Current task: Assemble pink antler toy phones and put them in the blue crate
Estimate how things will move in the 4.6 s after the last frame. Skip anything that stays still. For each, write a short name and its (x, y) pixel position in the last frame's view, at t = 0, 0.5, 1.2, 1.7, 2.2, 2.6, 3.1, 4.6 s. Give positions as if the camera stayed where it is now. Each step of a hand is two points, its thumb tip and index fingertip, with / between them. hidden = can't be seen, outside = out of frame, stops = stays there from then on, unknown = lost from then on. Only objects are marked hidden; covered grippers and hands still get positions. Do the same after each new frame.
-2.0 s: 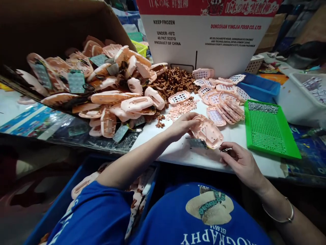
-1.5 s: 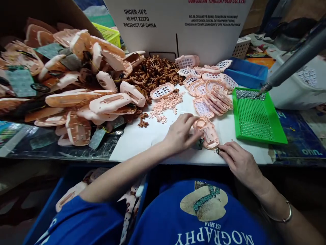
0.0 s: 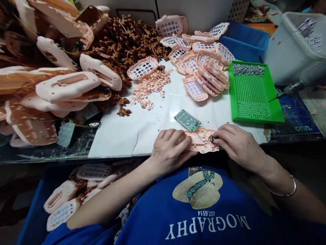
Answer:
pink toy phone back shell: (201, 141) (201, 139) (202, 139) (198, 136) (195, 134) (195, 134) (195, 134) (205, 135)
green circuit board with keypad membrane: (187, 120) (187, 120) (187, 120) (187, 120) (187, 120) (187, 120) (185, 112) (228, 139)
small round black speaker: (212, 140) (211, 136) (209, 136) (207, 133) (206, 132) (205, 134) (210, 135) (210, 135)
left hand: (196, 150)/(190, 140) (194, 149)/(191, 139) (194, 149)/(193, 140) (190, 144)/(190, 136) (166, 119)/(170, 112) (172, 111)/(176, 109) (177, 109)/(177, 107) (205, 141)/(204, 140)
right hand: (215, 140)/(214, 139) (214, 138)/(214, 139) (212, 138)/(213, 140) (210, 134)/(212, 138) (209, 132)/(211, 135) (210, 133)/(208, 135) (189, 111)/(190, 102) (224, 141)/(228, 137)

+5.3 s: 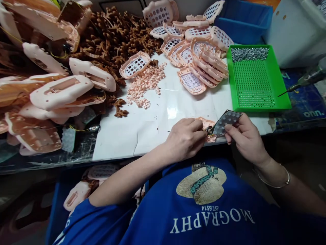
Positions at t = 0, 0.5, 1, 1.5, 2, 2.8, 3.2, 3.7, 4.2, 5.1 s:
pink toy phone back shell: (205, 129) (206, 130) (206, 129) (205, 129) (204, 129) (204, 130) (202, 128) (202, 130) (199, 131) (191, 133)
green circuit board with keypad membrane: (226, 122) (221, 120) (217, 120) (217, 120) (213, 121) (209, 120) (210, 119) (204, 122) (196, 128) (190, 132)
left hand: (206, 137)/(203, 138) (208, 133)/(205, 136) (208, 134)/(207, 136) (208, 135)/(206, 137) (208, 135)/(207, 136) (209, 136)/(208, 136) (208, 141)/(208, 136) (202, 142)/(207, 136) (193, 141)/(188, 112) (196, 145)/(179, 111)
right hand: (225, 125)/(226, 124) (222, 120)/(220, 120) (219, 120)/(212, 114) (218, 119)/(212, 103) (216, 121)/(208, 105) (213, 119)/(204, 107) (213, 118)/(207, 108) (207, 118)/(203, 116) (200, 123)/(188, 118) (200, 141)/(191, 129)

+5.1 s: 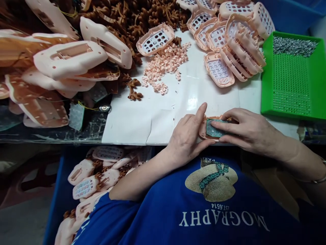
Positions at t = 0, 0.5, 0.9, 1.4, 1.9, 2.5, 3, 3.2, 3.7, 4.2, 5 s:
pink toy phone back shell: (214, 129) (214, 129) (214, 128) (216, 130) (219, 122) (233, 124) (238, 123) stops
green circuit board with keypad membrane: (216, 129) (216, 128) (216, 128) (216, 129) (223, 126) (231, 123) (239, 122) stops
left hand: (218, 142)/(210, 103) (217, 142)/(210, 103) (218, 142)/(210, 103) (217, 143)/(214, 110) (227, 139)/(220, 135) (232, 137)/(231, 128) (233, 132)/(237, 130) (233, 132)/(237, 131) (234, 131)/(233, 132) stops
right hand: (221, 139)/(212, 125) (220, 138)/(213, 126) (220, 137)/(212, 126) (218, 136)/(212, 129) (223, 136)/(217, 134) unknown

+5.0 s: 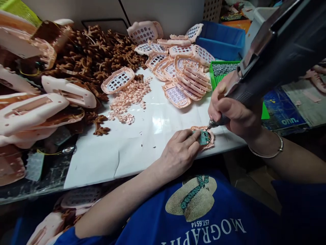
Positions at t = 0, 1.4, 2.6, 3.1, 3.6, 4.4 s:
pink toy phone back shell: (202, 138) (197, 139) (189, 147) (189, 146) (191, 145) (192, 145)
green circuit board with keypad membrane: (203, 138) (196, 138) (186, 145) (186, 145) (189, 144) (193, 143)
gray electric screwdriver: hidden (299, 14) (209, 125) hidden hidden hidden
left hand: (200, 146)/(197, 147) (191, 146)/(193, 126) (192, 147)/(173, 117) (192, 148)/(178, 118) (193, 148)/(176, 117) (188, 150)/(186, 149)

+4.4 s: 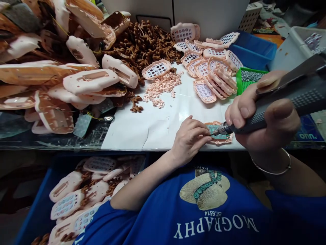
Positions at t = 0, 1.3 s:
green circuit board with keypad membrane: (216, 132) (209, 133)
gray electric screwdriver: (290, 97) (259, 107)
left hand: (212, 137)/(209, 136) (212, 140)/(213, 128)
right hand: (274, 103)/(268, 95) (223, 121)/(225, 114)

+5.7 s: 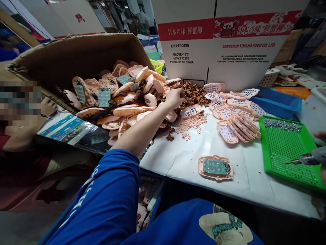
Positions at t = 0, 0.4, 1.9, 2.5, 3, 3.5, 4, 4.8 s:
pink toy phone back shell: (215, 168) (215, 168) (222, 166) (222, 166) (222, 167) (221, 167) (219, 166) (211, 165)
green circuit board with keypad membrane: (215, 167) (215, 167) (224, 166) (224, 166) (224, 167) (223, 168) (221, 166) (212, 164)
brown plastic antler piece: hidden (207, 111) (241, 168) (238, 170) (239, 171) (236, 170) stops
left hand: (185, 100)/(184, 98) (203, 115)/(200, 113) (226, 179)/(227, 165) (226, 179)/(227, 166) (225, 179)/(227, 166) (225, 180)/(227, 166) (223, 181)/(225, 162) (215, 175)/(216, 154)

